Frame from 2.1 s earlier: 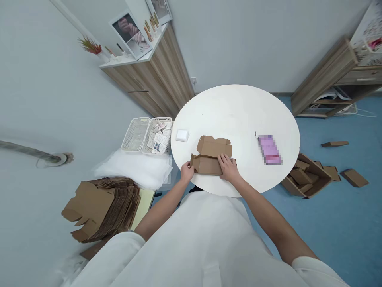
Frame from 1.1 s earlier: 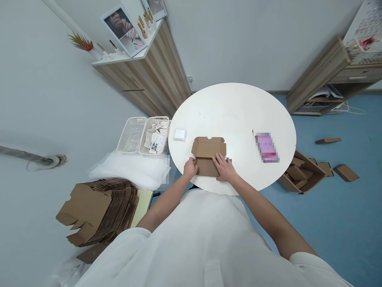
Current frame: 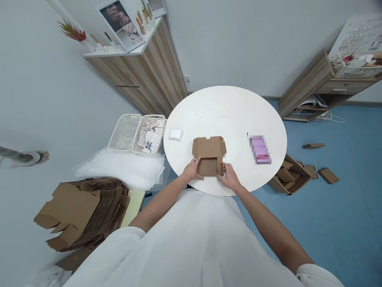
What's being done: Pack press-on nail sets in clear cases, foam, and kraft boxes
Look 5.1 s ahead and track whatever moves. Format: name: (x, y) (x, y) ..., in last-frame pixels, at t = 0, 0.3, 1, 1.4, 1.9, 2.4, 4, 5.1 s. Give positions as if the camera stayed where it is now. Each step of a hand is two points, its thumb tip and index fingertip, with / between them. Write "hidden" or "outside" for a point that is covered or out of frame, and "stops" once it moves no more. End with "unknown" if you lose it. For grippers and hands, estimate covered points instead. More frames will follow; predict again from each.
kraft cardboard mailer box: (209, 158) (210, 158) (212, 156) (218, 151) (218, 149) (218, 149) (218, 149) (209, 162)
white foam-wrapped nail case: (175, 134) (175, 134) (175, 134) (175, 134) (175, 134) (179, 136) (214, 162) (214, 162)
left hand: (204, 180)/(200, 157) (204, 181)/(201, 157) (202, 172)/(197, 162) (206, 168)/(206, 157) (179, 152)/(177, 147) (173, 141)/(172, 134) unknown
right hand: (219, 175)/(221, 164) (222, 168)/(224, 164) (224, 171)/(227, 167) (230, 165)/(230, 163) (203, 159)/(205, 157) (178, 139)/(183, 134) (238, 146)/(235, 148) (229, 159)/(222, 161)

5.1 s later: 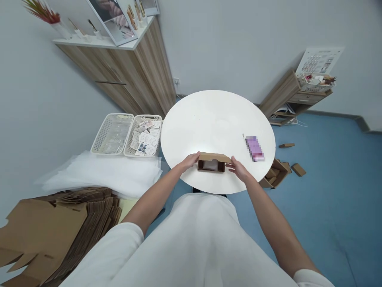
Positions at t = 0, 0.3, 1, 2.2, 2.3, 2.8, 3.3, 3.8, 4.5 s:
kraft cardboard mailer box: (213, 162) (211, 164) (211, 164) (210, 163) (211, 162) (213, 163) (219, 172) (233, 174) (321, 176)
left hand: (198, 154)/(201, 158) (201, 166)/(198, 157) (203, 171)/(199, 158) (199, 156)/(200, 154) (199, 158)/(198, 153) (200, 169)/(200, 163) (209, 173)/(205, 168) (225, 173)/(221, 167) (304, 178)/(301, 169)
right hand: (233, 158)/(225, 161) (224, 168)/(224, 165) (224, 172)/(226, 162) (225, 166)/(224, 160) (225, 168)/(224, 161) (224, 174)/(226, 169) (233, 176)/(236, 171) (247, 177)/(247, 172) (326, 195)/(334, 194)

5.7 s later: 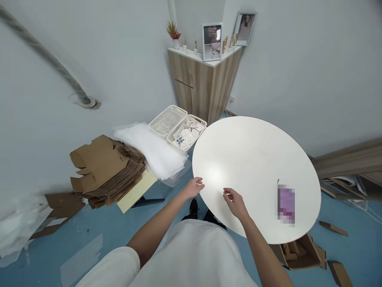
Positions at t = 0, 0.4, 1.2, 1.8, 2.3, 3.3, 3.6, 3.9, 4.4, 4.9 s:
card of purple press-on nails: hidden hidden hidden (187, 137) (192, 138) (235, 191) (235, 187) (234, 188) (231, 190) (218, 175)
left hand: (205, 186)/(203, 180) (188, 173)/(185, 168) (184, 139)/(183, 137) (185, 141)/(184, 135) (187, 140)/(188, 134) (231, 188)/(230, 184) (232, 188)/(228, 184) (230, 194)/(229, 179) (224, 194)/(231, 180) (210, 179)/(217, 168)
right hand: (226, 196)/(224, 190) (210, 174)/(208, 171) (188, 139)/(188, 135) (189, 135)/(190, 132) (195, 137)/(197, 137) (246, 190)/(244, 187) (242, 197)/(246, 188) (239, 199)/(245, 188) (234, 200)/(240, 188) (220, 185)/(224, 173)

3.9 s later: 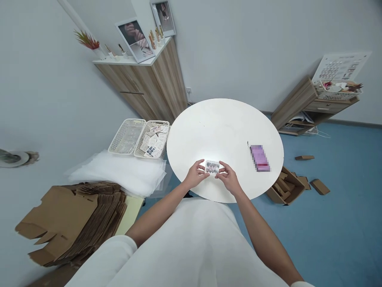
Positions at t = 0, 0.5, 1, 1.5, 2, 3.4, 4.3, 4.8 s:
card of purple press-on nails: (212, 167) (210, 170) (195, 163) (181, 159) (180, 161) (179, 149) stops
left hand: (209, 174)/(204, 162) (206, 177)/(206, 162) (190, 170)/(191, 157) (177, 165)/(178, 156) (176, 167)/(176, 158) (174, 158)/(172, 152) (130, 187)/(130, 181) (121, 159)/(120, 155)
right hand: (218, 174)/(220, 162) (215, 177)/(217, 164) (200, 171)/(200, 158) (184, 165)/(185, 156) (180, 166)/(186, 158) (181, 156)/(186, 151) (143, 166)/(146, 165) (132, 152)/(132, 149)

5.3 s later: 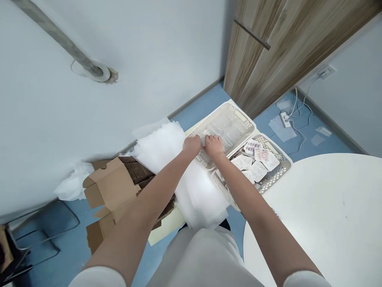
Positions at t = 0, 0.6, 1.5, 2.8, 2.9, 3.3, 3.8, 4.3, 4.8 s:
clear hinged plastic case: (203, 139) (204, 143) outside outside outside outside outside outside outside
left hand: (197, 148)/(199, 141) (199, 148)/(199, 137) outside outside outside outside outside outside outside
right hand: (204, 147)/(206, 140) (210, 146)/(210, 140) outside outside outside outside outside outside outside

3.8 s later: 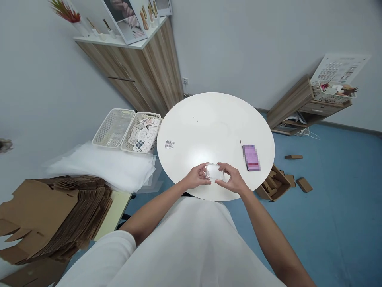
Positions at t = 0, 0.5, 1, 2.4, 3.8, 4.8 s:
card of purple press-on nails: (169, 144) (169, 144) (169, 144) (169, 144) (170, 145) (209, 165)
clear hinged plastic case: (215, 172) (214, 170) (211, 167) (210, 162) stops
left hand: (211, 184)/(211, 164) (208, 180)/(207, 170) (207, 179)/(205, 170) (204, 176)/(203, 168) (167, 151)/(169, 142) (204, 173)/(206, 161)
right hand: (218, 182)/(219, 171) (222, 163)/(218, 164) (218, 175)/(218, 167) (216, 174)/(216, 169) (175, 151)/(177, 143) (212, 173)/(214, 162)

